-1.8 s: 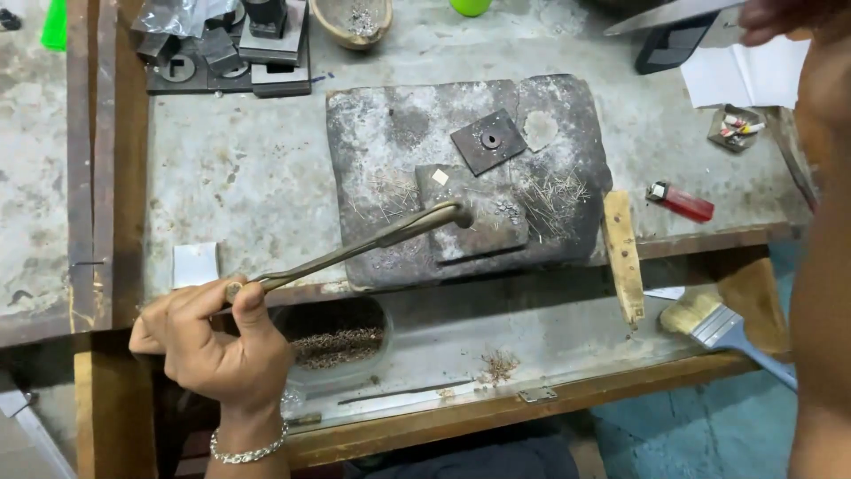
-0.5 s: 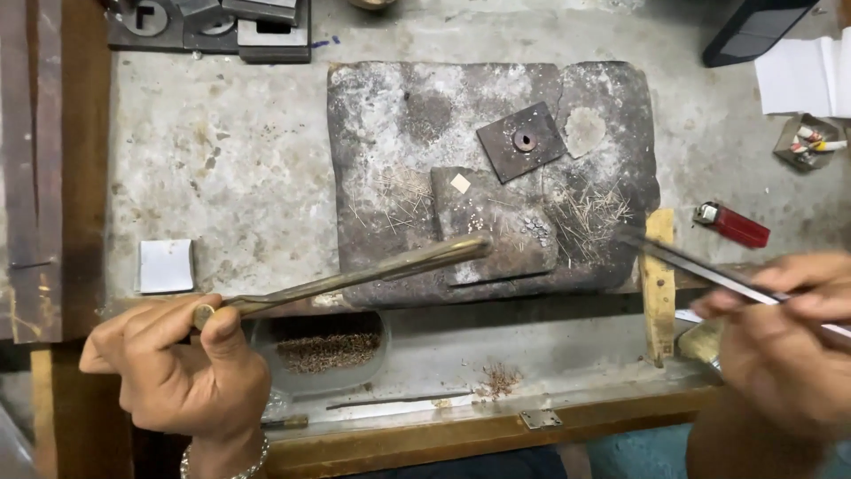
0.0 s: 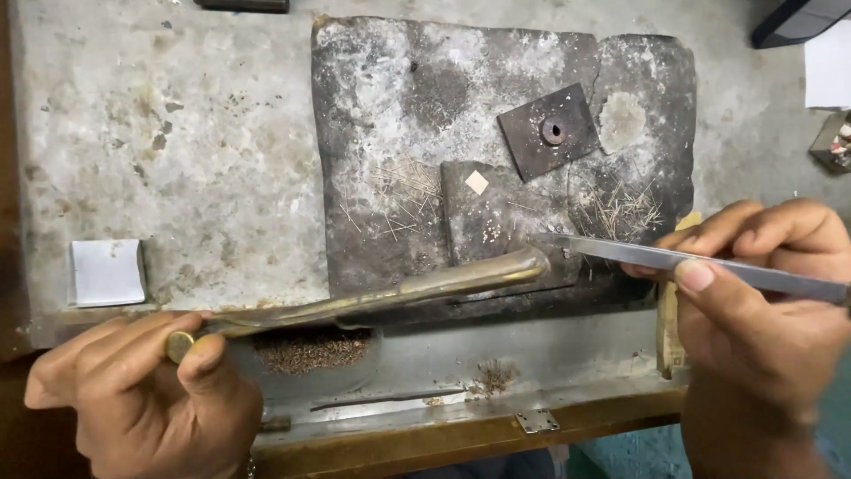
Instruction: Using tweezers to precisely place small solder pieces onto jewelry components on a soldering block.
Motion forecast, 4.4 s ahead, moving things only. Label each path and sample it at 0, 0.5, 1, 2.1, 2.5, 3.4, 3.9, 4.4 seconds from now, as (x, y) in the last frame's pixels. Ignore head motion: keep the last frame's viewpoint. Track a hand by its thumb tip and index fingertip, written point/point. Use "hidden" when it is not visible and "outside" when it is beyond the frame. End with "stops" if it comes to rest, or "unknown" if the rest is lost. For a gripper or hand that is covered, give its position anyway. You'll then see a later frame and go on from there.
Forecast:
brass soldering torch: (356, 305) (365, 308) (355, 310) (341, 316) (340, 316) (355, 304) stops
steel tweezers: (705, 267) (689, 318) (678, 339) (542, 373) (595, 395) (634, 384) (626, 331) (625, 335)
left hand: (202, 334)/(176, 325) (218, 329)/(196, 327) (199, 333)/(184, 329) (192, 354)/(169, 346) (193, 355)/(170, 347) (212, 328)/(195, 329) (211, 322)/(199, 323) (227, 334)/(203, 328)
right hand: (689, 276)/(745, 260) (648, 320)/(698, 314) (633, 344)/(680, 341) (522, 378)/(544, 404) (573, 422)/(608, 420) (606, 389)/(657, 408) (618, 340)/(660, 350) (615, 343)/(657, 353)

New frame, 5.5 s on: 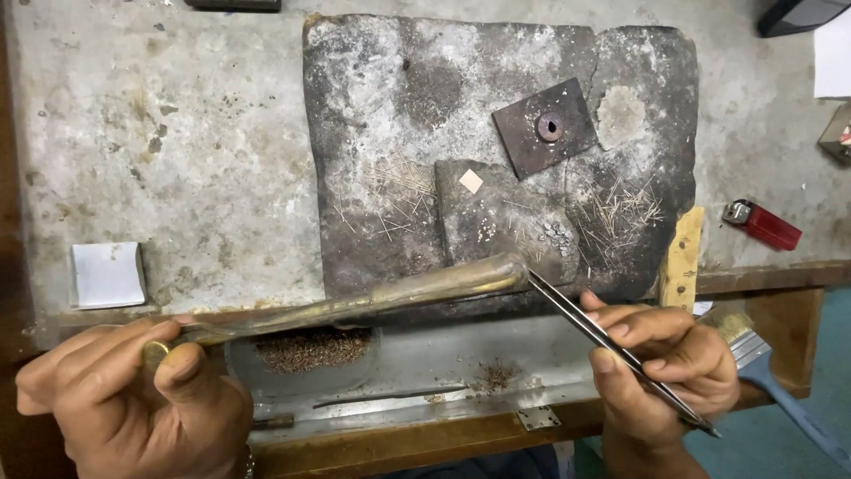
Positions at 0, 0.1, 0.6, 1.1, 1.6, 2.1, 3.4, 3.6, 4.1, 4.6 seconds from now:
brass soldering torch: (335, 309) (333, 309) (352, 294) (352, 294) (352, 295) (341, 297) (337, 298) (338, 298) (339, 300) (356, 289)
steel tweezers: (622, 353) (622, 359) (621, 373) (623, 322) (624, 323) (620, 311) (610, 315) (625, 332) (607, 378) (634, 356)
left hand: (182, 350)/(158, 337) (179, 348)/(159, 336) (187, 320)/(179, 323) (210, 330)/(181, 321) (203, 330)/(181, 320) (197, 337)/(171, 326) (193, 339)/(165, 332) (189, 337)/(162, 328) (192, 339)/(164, 327) (217, 326)/(192, 318)
right hand: (603, 360)/(648, 370) (602, 367)/(645, 382) (600, 376)/(647, 396) (608, 326)/(653, 338) (608, 324)/(650, 338) (617, 321)/(659, 329) (598, 326)/(650, 339) (607, 343)/(657, 355) (581, 380)/(625, 399) (622, 359)/(672, 383)

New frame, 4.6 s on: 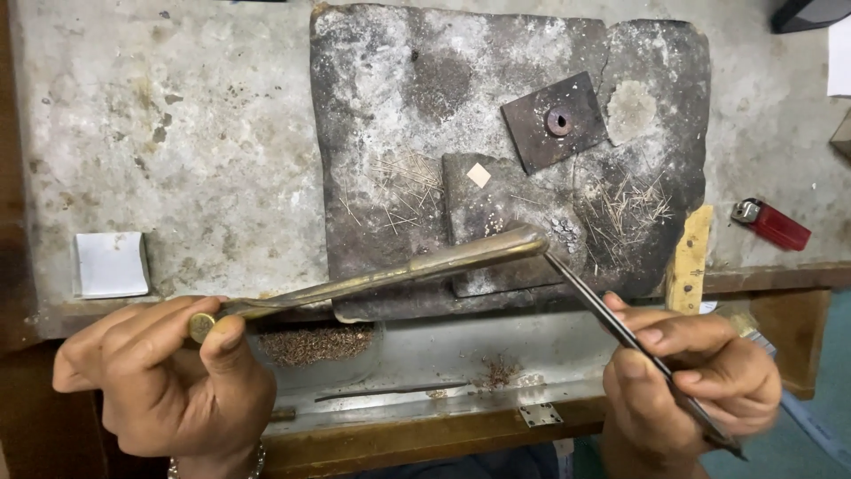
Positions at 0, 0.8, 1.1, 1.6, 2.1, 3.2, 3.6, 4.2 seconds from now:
brass soldering torch: (362, 282) (373, 278) (374, 279) (372, 280) (341, 286) (321, 299) (317, 296) (309, 295)
steel tweezers: (642, 354) (644, 322) (644, 323) (644, 322) (632, 306) (613, 324) (625, 330) (614, 331)
left hand: (222, 317)/(197, 309) (232, 315)/(205, 304) (229, 315)/(207, 301) (232, 318)/(206, 304) (190, 328)/(160, 326) (164, 334)/(145, 330) (152, 339)/(143, 331) (144, 341)/(134, 327)
right hand: (629, 357)/(681, 381) (627, 319)/(674, 334) (626, 321)/(674, 336) (626, 320)/(674, 334) (626, 313)/(674, 320) (594, 335)/(648, 346) (602, 336)/(652, 347) (588, 341)/(638, 344)

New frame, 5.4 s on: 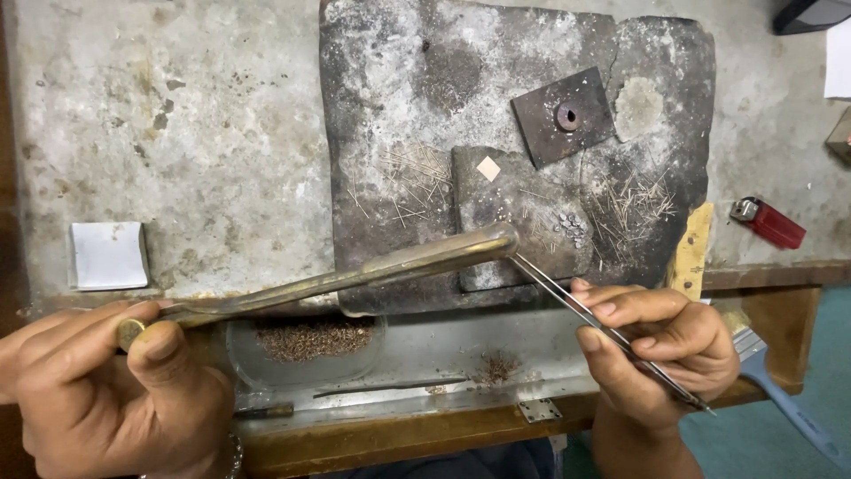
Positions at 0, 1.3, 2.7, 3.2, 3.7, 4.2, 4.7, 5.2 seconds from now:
brass soldering torch: (316, 285) (334, 294) (333, 294) (344, 288) (350, 295) (353, 294) (352, 295) (312, 303)
steel tweezers: (612, 333) (625, 346) (640, 346) (646, 377) (644, 333) (641, 328) (640, 328) (627, 335)
left hand: (152, 327)/(135, 318) (177, 325)/(152, 321) (184, 319)/(164, 317) (192, 316)/(166, 315) (199, 324)/(170, 311) (202, 315)/(171, 314) (199, 319)/(169, 315) (145, 340)/(137, 326)
right hand: (587, 342)/(629, 346) (603, 352)/(653, 359) (614, 349)/(667, 367) (626, 386)/(682, 408) (623, 336)/(671, 346) (624, 328)/(669, 335) (623, 327)/(667, 335) (619, 347)/(663, 352)

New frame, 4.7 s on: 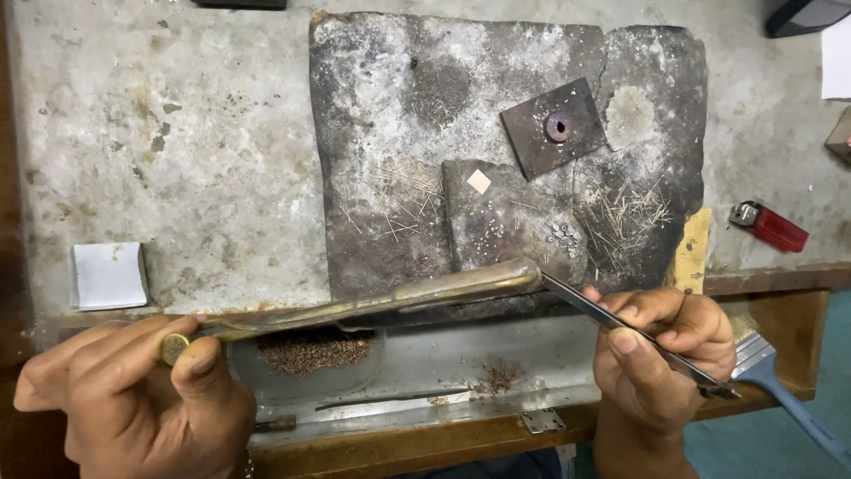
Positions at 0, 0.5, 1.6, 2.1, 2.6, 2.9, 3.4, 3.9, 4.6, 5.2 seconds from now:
brass soldering torch: (348, 309) (309, 317) (324, 320) (328, 320) (328, 317) (340, 308) (338, 309) (346, 311) (330, 309) (331, 307)
steel tweezers: (640, 337) (625, 344) (635, 310) (656, 358) (655, 369) (657, 391) (637, 339) (636, 337) (636, 330) (639, 310)
left hand: (196, 336)/(168, 332) (143, 359)/(137, 344) (150, 349)/(143, 349) (157, 347)/(148, 344) (170, 350)/(144, 343) (194, 335)/(161, 344) (187, 335)/(165, 329) (192, 334)/(161, 333) (174, 338)/(145, 337) (176, 334)/(148, 339)
right hand: (622, 335)/(666, 343) (618, 356)/(661, 362) (629, 316)/(675, 324) (637, 360)/(684, 374) (627, 372)/(678, 388) (644, 397)/(695, 414) (623, 339)/(666, 346) (619, 334)/(662, 339) (628, 334)/(668, 339) (630, 320)/(677, 325)

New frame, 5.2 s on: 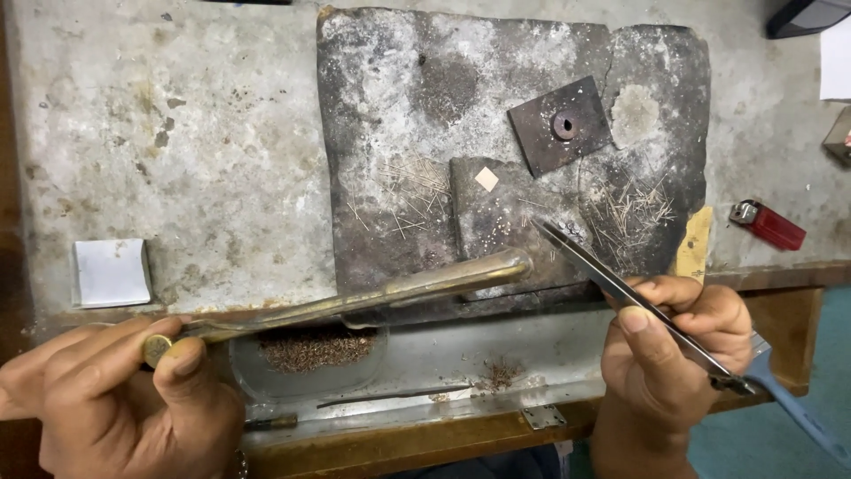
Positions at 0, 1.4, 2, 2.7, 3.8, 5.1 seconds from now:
steel tweezers: (644, 307) (663, 365) (664, 358) (628, 331) (617, 330) (659, 364)
right hand: (634, 317)/(681, 321) (647, 366)/(695, 385) (652, 362)/(700, 379) (616, 335)/(654, 339) (604, 334)/(643, 340) (646, 367)/(690, 387)

